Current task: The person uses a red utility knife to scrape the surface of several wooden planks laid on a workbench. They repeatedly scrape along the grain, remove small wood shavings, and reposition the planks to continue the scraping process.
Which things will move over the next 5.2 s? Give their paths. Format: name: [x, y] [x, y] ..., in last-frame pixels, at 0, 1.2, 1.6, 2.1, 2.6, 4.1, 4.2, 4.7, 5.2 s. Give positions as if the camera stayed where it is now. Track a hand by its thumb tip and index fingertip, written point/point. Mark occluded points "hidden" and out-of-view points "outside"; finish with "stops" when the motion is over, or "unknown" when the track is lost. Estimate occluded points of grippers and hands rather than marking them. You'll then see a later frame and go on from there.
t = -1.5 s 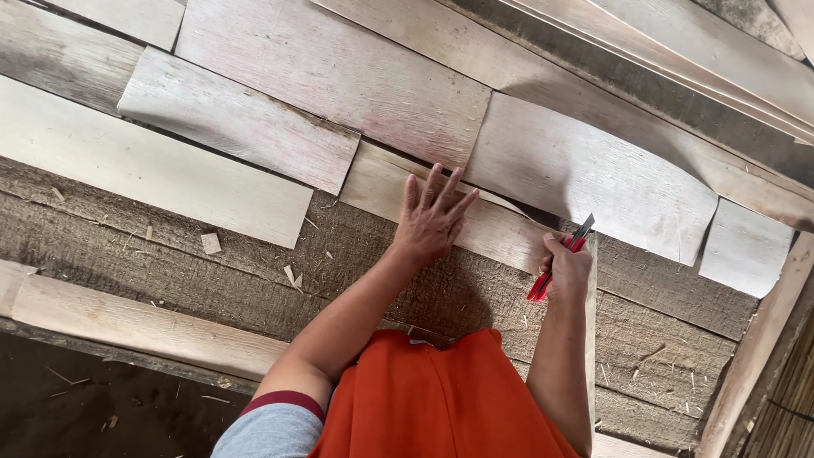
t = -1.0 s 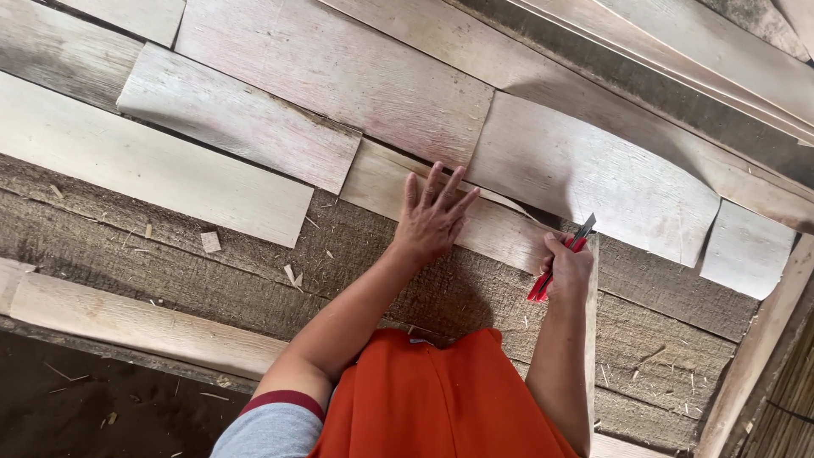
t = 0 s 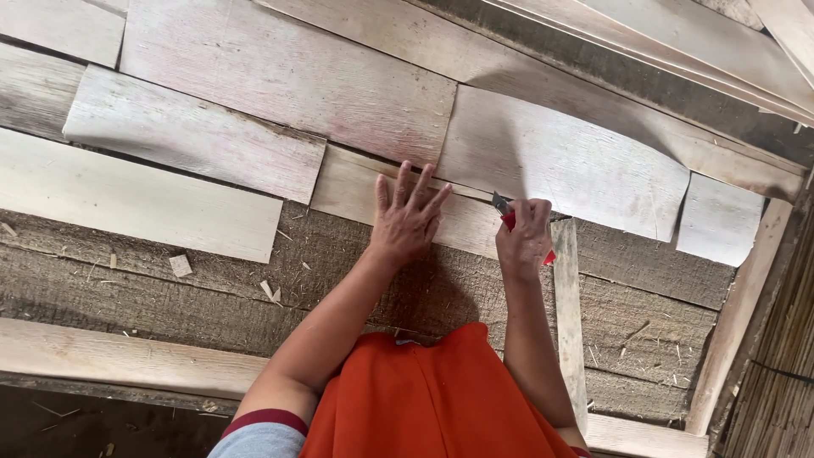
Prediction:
red utility knife: [511, 220] [502, 209] [477, 174] [508, 237] [501, 236] [450, 183] stops
right hand: [513, 217]/[513, 211] [493, 200]/[499, 188] [471, 179]/[477, 167] [462, 188]/[460, 162] [461, 187]/[459, 157] [448, 184]/[443, 154] stops

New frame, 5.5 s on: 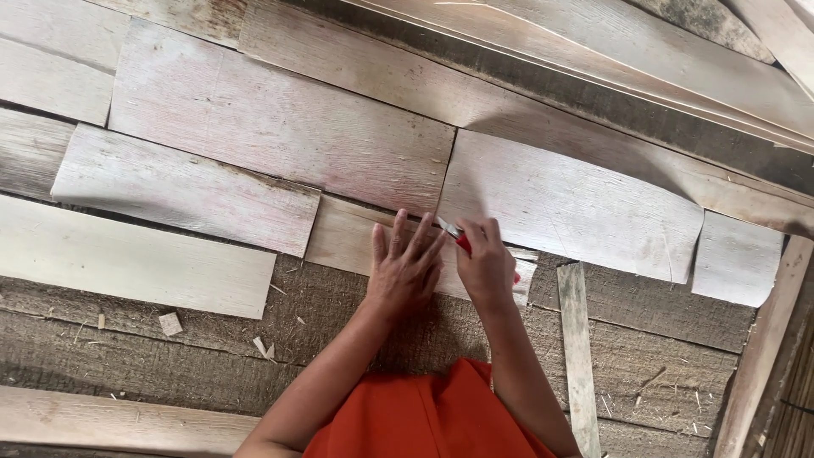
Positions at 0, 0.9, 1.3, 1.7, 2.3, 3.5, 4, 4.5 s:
red utility knife: [464, 243] [477, 257] [503, 263] [506, 271] [478, 308] [548, 266] [467, 274] [462, 275]
right hand: [456, 245]/[456, 222] [472, 250]/[475, 245] [498, 262]/[505, 248] [490, 267]/[499, 261] [489, 278]/[479, 276] [536, 256]/[541, 268] [465, 268]/[469, 249] [456, 270]/[465, 238]

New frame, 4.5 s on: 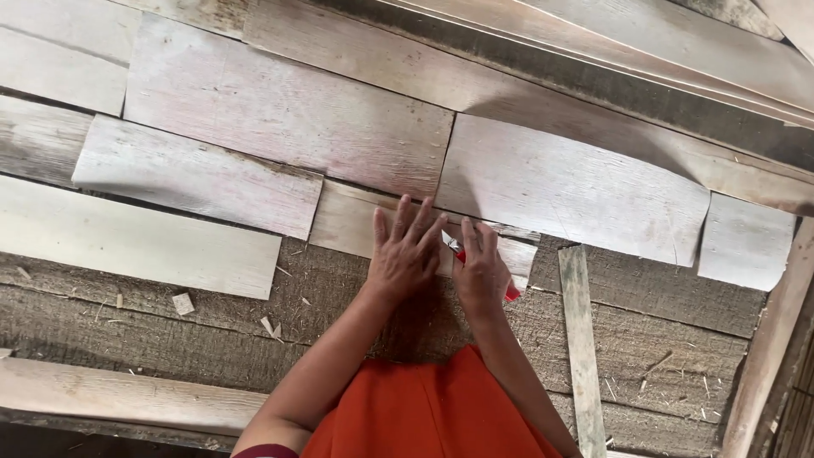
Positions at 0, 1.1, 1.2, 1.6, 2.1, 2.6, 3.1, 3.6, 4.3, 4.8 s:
red utility knife: [462, 256] [497, 262] [496, 261] [499, 263] [487, 322] [563, 383] [652, 396] [661, 424] outside outside
left hand: [437, 250]/[449, 214] [436, 249]/[448, 215] [436, 249]/[448, 215] [437, 253]/[446, 221] [458, 291]/[472, 266] [537, 379]/[552, 357] [634, 419]/[642, 395] [655, 431]/[635, 423] outside outside
right hand: [456, 251]/[464, 219] [474, 254]/[507, 233] [474, 254]/[508, 233] [478, 258]/[508, 234] [479, 325]/[491, 304] [557, 389]/[566, 373] [648, 407]/[653, 385] [664, 432]/[658, 417] outside outside

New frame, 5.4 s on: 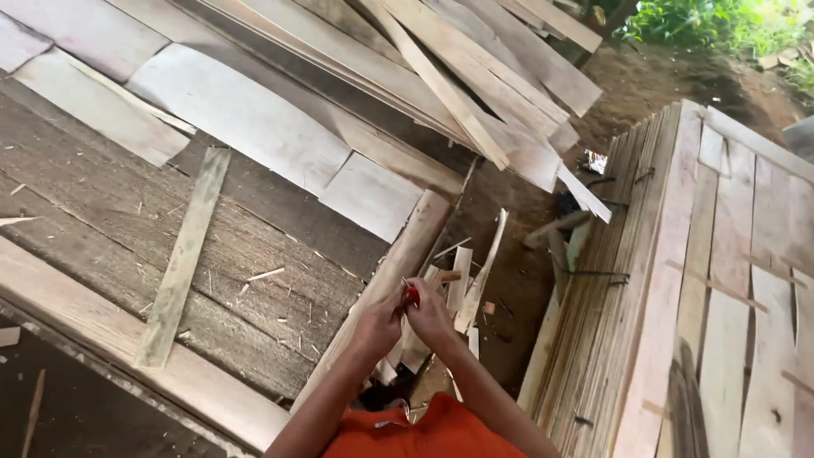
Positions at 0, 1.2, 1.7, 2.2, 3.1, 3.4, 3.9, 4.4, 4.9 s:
red utility knife: [412, 294] [492, 115] [457, 123] [463, 95] [474, 84] [459, 112] [488, 125] [447, 168] [336, 251]
long pale wood veneer strip: [299, 28] [299, 28] [299, 28] [299, 28] [335, 37] [325, 58] [352, 83] [295, 108] [173, 215]
left hand: [401, 309]/[406, 283] [447, 126]/[440, 114] [430, 104]/[418, 96] [425, 73]/[409, 84] [422, 87]/[392, 83] [415, 88]/[412, 89] [420, 118]/[405, 118] [372, 177]/[350, 171] [250, 283]/[226, 284]
right hand: [407, 295]/[403, 286] [485, 123]/[489, 108] [452, 131]/[451, 116] [459, 95]/[452, 89] [470, 82]/[468, 73] [449, 120]/[444, 103] [473, 126]/[473, 117] [432, 177]/[436, 174] [325, 264]/[332, 261]

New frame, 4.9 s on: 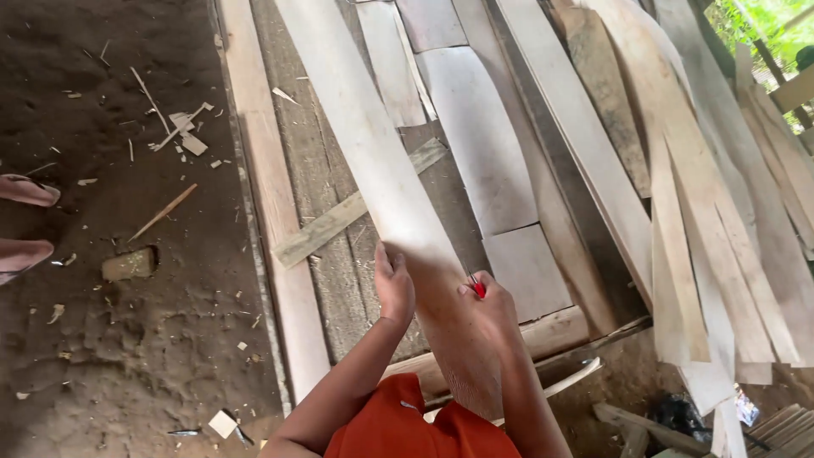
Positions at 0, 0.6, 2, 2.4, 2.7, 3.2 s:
red utility knife: [478, 289] [453, 331] [339, 152] [366, 142] [381, 104] [383, 67]
long pale wood veneer strip: [379, 159] [372, 201] [336, 123] [348, 141] [337, 153] [337, 153]
left hand: [399, 257]/[380, 242] [397, 293]/[392, 271] [298, 143]/[317, 141] [350, 91]/[366, 79] [369, 68]/[385, 56] [380, 41]/[405, 28]
right hand: [462, 291]/[467, 293] [444, 333]/[452, 316] [331, 150]/[342, 150] [360, 139]/[370, 136] [377, 101]/[390, 95] [381, 78]/[403, 48]

